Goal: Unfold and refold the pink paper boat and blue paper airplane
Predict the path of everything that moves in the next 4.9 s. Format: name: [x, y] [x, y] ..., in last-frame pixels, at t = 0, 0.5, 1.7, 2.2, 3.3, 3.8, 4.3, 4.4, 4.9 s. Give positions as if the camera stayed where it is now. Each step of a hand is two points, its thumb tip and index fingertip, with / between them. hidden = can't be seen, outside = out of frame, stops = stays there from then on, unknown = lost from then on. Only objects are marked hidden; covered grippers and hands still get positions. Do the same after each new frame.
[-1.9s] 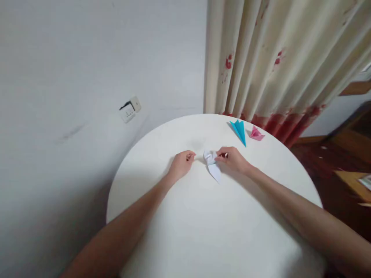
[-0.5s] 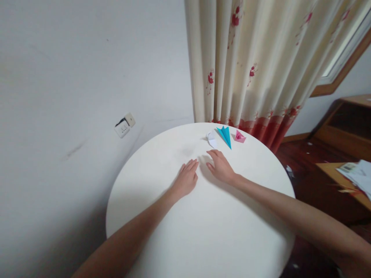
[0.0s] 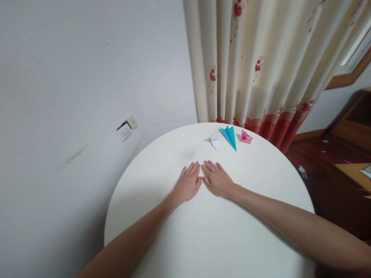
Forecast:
white origami paper crane: [214, 141] [214, 141] [214, 141] [210, 142] [175, 153] [173, 151] [172, 149] [179, 149] [201, 165]
blue paper airplane: [230, 136] [230, 136] [230, 136] [215, 136] [193, 147] stops
pink paper boat: [246, 137] [246, 137] [246, 137] [223, 137] [194, 157] stops
left hand: [199, 178]/[202, 166] [200, 180]/[202, 169] [194, 172]/[200, 171] [194, 170]/[200, 169] [177, 162]/[177, 155] [172, 162]/[177, 156] [163, 156]/[167, 152] [166, 156]/[170, 152] [186, 168]/[192, 167]
right hand: [203, 178]/[201, 166] [204, 179]/[201, 167] [256, 127]/[253, 128] [219, 136]/[219, 135] [209, 167]/[204, 163] [213, 167]/[209, 164] [216, 161]/[212, 154] [216, 159]/[215, 147] [211, 165]/[210, 169]

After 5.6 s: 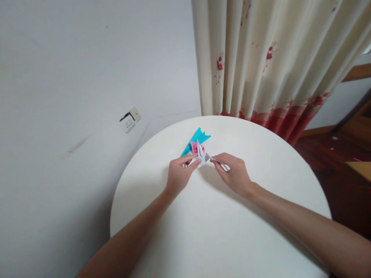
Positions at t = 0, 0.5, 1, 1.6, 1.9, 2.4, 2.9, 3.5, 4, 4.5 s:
white origami paper crane: [202, 156] [206, 156] [214, 153] [215, 153] [207, 163] [203, 180] [202, 181] [202, 179] [202, 184] [206, 165]
left hand: [200, 160]/[199, 158] [201, 164]/[206, 163] [208, 173]/[214, 163] [208, 167]/[209, 164] [207, 167]/[205, 167] [198, 156]/[197, 154] [196, 156]/[195, 158] [195, 157]/[187, 149] [193, 155]/[195, 160] [211, 170]/[205, 168]
right hand: [216, 162]/[208, 159] [208, 166]/[204, 166] [212, 161]/[208, 168] [214, 162]/[212, 170] [209, 165]/[210, 176] [205, 172]/[211, 182] [206, 175]/[210, 183] [205, 175]/[210, 183] [202, 178]/[210, 186] [207, 168]/[207, 174]

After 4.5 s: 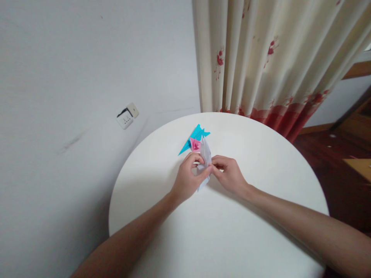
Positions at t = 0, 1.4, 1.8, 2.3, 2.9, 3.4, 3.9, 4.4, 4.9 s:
left hand: [210, 168]/[204, 166] [197, 157]/[195, 154] [199, 161]/[202, 158] [200, 161]/[201, 158] [205, 163]/[205, 161] [205, 162]/[198, 156] [195, 157]/[194, 162] [198, 158]/[197, 159] [196, 158]/[193, 160]
right hand: [206, 165]/[206, 171] [212, 157]/[217, 150] [211, 165]/[212, 162] [210, 160]/[212, 164] [216, 158]/[218, 169] [212, 160]/[208, 168] [215, 157]/[213, 166] [209, 158]/[208, 162] [216, 159]/[219, 162]

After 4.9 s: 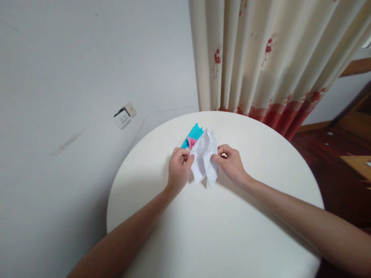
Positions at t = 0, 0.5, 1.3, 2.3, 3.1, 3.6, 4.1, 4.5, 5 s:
white origami paper crane: [204, 158] [206, 159] [214, 172] [201, 175] [206, 155] [202, 156] [206, 157] [206, 158] [207, 155]
left hand: [193, 155]/[191, 158] [188, 155]/[187, 158] [207, 172]/[215, 168] [199, 159]/[197, 168] [200, 161]/[200, 157] [200, 159]/[199, 157] [200, 160]/[202, 155] [196, 155]/[197, 164] [204, 163]/[204, 147]
right hand: [214, 157]/[217, 159] [217, 154]/[223, 158] [212, 160]/[217, 163] [208, 176]/[207, 182] [216, 154]/[213, 155] [209, 159]/[209, 161] [209, 159]/[205, 161] [208, 161]/[205, 163] [210, 157]/[206, 160]

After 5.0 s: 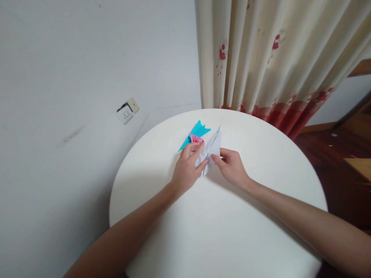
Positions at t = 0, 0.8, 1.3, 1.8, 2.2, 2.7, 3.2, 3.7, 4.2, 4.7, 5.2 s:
white origami paper crane: [209, 152] [208, 153] [209, 156] [210, 152] [206, 145] [193, 143] [203, 146] [210, 150] [207, 151] stops
left hand: [206, 160]/[206, 144] [195, 157]/[192, 166] [197, 158]/[192, 169] [187, 149]/[186, 154] [189, 150]/[185, 149] [185, 148]/[183, 147] [193, 156]/[193, 157] [211, 161]/[200, 145] [200, 155]/[200, 152] [199, 154]/[202, 152] [202, 156]/[199, 152]
right hand: [212, 155]/[208, 158] [216, 153]/[224, 136] [223, 153]/[219, 150] [232, 141]/[231, 143] [225, 140]/[225, 131] [205, 176]/[199, 157] [217, 151]/[211, 142] [216, 155]/[219, 137] [212, 158]/[208, 154] [211, 155]/[207, 150] [211, 163]/[201, 155]

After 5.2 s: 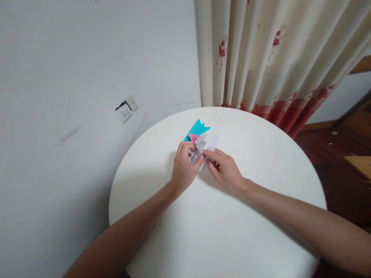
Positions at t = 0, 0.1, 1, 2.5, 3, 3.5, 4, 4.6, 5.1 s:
white origami paper crane: [205, 148] [206, 148] [207, 151] [203, 168] [217, 161] [212, 165] [208, 165] [207, 167] [211, 169]
left hand: [201, 156]/[198, 151] [202, 155]/[199, 152] [196, 155]/[199, 153] [198, 153]/[200, 155] [205, 159]/[208, 160] [196, 155]/[200, 152] [201, 156]/[201, 151] [198, 158]/[200, 159] [196, 162]/[196, 161]
right hand: [210, 163]/[200, 154] [210, 162]/[201, 152] [210, 158]/[208, 153] [206, 163]/[204, 169] [208, 160]/[214, 166] [214, 152]/[221, 148] [214, 155]/[216, 158] [212, 158]/[216, 161] [219, 155]/[220, 157]

